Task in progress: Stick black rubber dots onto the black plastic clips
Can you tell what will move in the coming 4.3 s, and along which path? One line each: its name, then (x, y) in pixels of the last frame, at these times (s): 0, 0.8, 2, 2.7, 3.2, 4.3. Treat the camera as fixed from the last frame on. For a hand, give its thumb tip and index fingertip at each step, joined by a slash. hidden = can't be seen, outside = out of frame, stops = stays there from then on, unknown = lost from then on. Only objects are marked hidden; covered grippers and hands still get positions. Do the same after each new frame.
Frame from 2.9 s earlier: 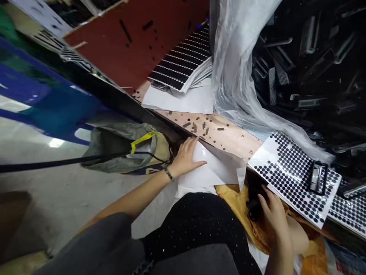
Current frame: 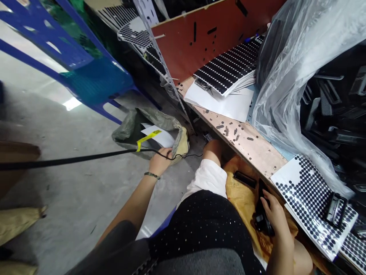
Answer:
yellow woven sack: (243, 200) (244, 208) (237, 223) (239, 224) (239, 218) (239, 218)
bunch of black plastic clips: (262, 211) hidden (247, 207) stops
black plastic clip: (336, 209) (336, 209) (336, 209) (331, 217) (302, 193) (313, 190)
left hand: (171, 154)/(173, 151) (231, 173)/(233, 170) (215, 197)/(210, 201) (249, 206)/(250, 208) (277, 181)/(289, 170) unknown
right hand: (261, 197)/(259, 191) (253, 200)/(250, 191) unknown

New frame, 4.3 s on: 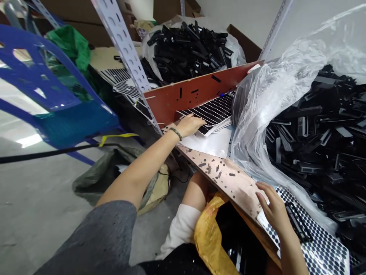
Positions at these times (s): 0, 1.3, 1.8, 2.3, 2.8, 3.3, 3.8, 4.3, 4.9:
white sheet with black rubber strips: hidden (197, 153) (207, 193) (222, 203) (231, 203) (226, 200) (231, 203) (224, 201) (219, 201)
right hand: (257, 192)/(253, 186) (244, 184)/(248, 179) (252, 194)/(257, 192) (255, 210)/(259, 202) (274, 228)/(276, 232) (267, 208)/(271, 208) (279, 219)/(280, 211) (265, 181)/(264, 175) (259, 168)/(256, 165)

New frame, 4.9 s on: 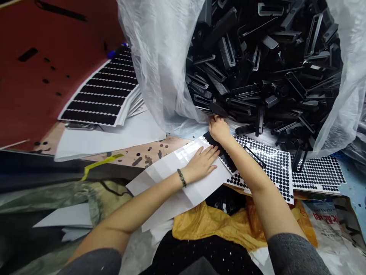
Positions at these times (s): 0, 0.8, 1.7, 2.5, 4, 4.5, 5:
white sheet with black rubber strips: (182, 177) (181, 182) (195, 177) stops
black plastic clip: (217, 110) (222, 137) (219, 153) (225, 159) (234, 170) (233, 172) (226, 169)
left hand: (216, 165)/(220, 152) (218, 155)/(220, 154) (223, 153)/(218, 147) (226, 157)/(222, 154) (232, 175)/(229, 164) (232, 179)/(227, 167) (224, 170)/(221, 161)
right hand: (211, 124)/(210, 122) (234, 136)/(226, 129) (226, 164)/(230, 148) (236, 170)/(231, 166) (243, 165)/(242, 168) (248, 162)/(240, 162) (239, 169)/(241, 171)

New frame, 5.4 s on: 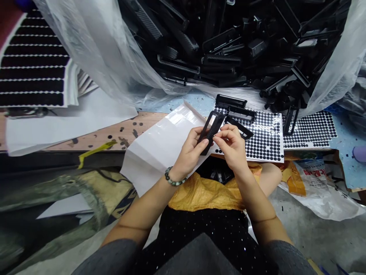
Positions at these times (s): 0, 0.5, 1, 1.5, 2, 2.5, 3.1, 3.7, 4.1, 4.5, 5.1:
black plastic clip: (240, 128) (240, 128) (242, 157) (223, 143) (203, 134) (204, 128) (191, 122) (197, 124) (204, 130) (205, 131) (208, 134)
left hand: (209, 139)/(207, 130) (211, 141)/(213, 133) (237, 150)/(247, 145) (220, 143)/(223, 137) (202, 132)/(209, 134) (201, 129)/(204, 129) (190, 121)/(194, 122) (198, 126)/(199, 120) (211, 138)/(199, 124) (214, 140)/(200, 126) (216, 143)/(202, 129)
right hand: (212, 136)/(214, 138) (228, 129)/(233, 126) (255, 128)/(252, 124) (239, 137)/(236, 138) (225, 135)/(229, 135) (211, 133)/(212, 136) (212, 138)/(216, 132) (220, 136)/(220, 139) (221, 131)/(224, 138) (221, 132)/(221, 137) (220, 132)/(226, 118)

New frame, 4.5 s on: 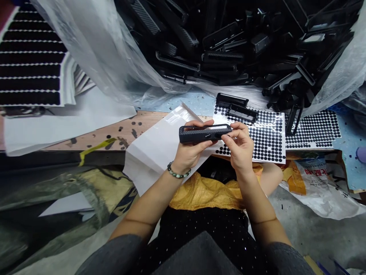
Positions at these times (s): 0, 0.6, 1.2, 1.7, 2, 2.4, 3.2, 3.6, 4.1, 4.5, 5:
black plastic clip: (242, 113) (242, 113) (242, 113) (216, 123) (212, 127) (212, 131) (202, 134) (206, 139) (207, 139) (210, 139) hidden
left hand: (215, 142)/(201, 127) (217, 144)/(202, 130) (238, 117)/(239, 119) (215, 121)/(215, 122) (211, 130)/(213, 126) (207, 134)/(208, 129) (204, 133)/(206, 130) (207, 137)/(211, 132) (209, 137)/(214, 133) (210, 137)/(214, 133) (225, 114)/(233, 111)
right hand: (221, 133)/(222, 138) (221, 133)/(227, 118) (237, 136)/(234, 137) (230, 129)/(233, 129) (214, 131)/(217, 135) (212, 135)/(223, 129) (217, 131)/(220, 135) (216, 130)/(219, 136) (217, 130)/(221, 136) (219, 130)/(226, 115) (234, 137)/(228, 137)

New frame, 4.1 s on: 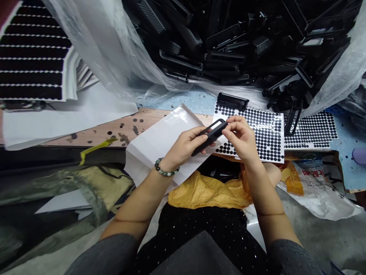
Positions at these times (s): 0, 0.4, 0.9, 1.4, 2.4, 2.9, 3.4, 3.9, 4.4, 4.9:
white sheet with black rubber strips: (169, 147) (169, 147) (169, 147) (169, 147) (175, 159) (191, 152) (174, 154) (173, 151) stops
black plastic clip: (233, 101) (233, 101) (233, 101) (227, 105) (210, 119) (175, 104) (215, 119) (210, 124) (209, 129) (209, 129)
left hand: (211, 135)/(215, 131) (212, 134)/(216, 131) (226, 113)/(234, 110) unknown
right hand: (220, 127)/(222, 133) (221, 127)/(228, 113) (235, 136)/(229, 135) (233, 136)/(235, 137) (225, 138)/(229, 148) (227, 134)/(225, 138) (229, 125)/(228, 123) (233, 124)/(233, 131) (227, 127)/(228, 134) (227, 129)/(238, 110)

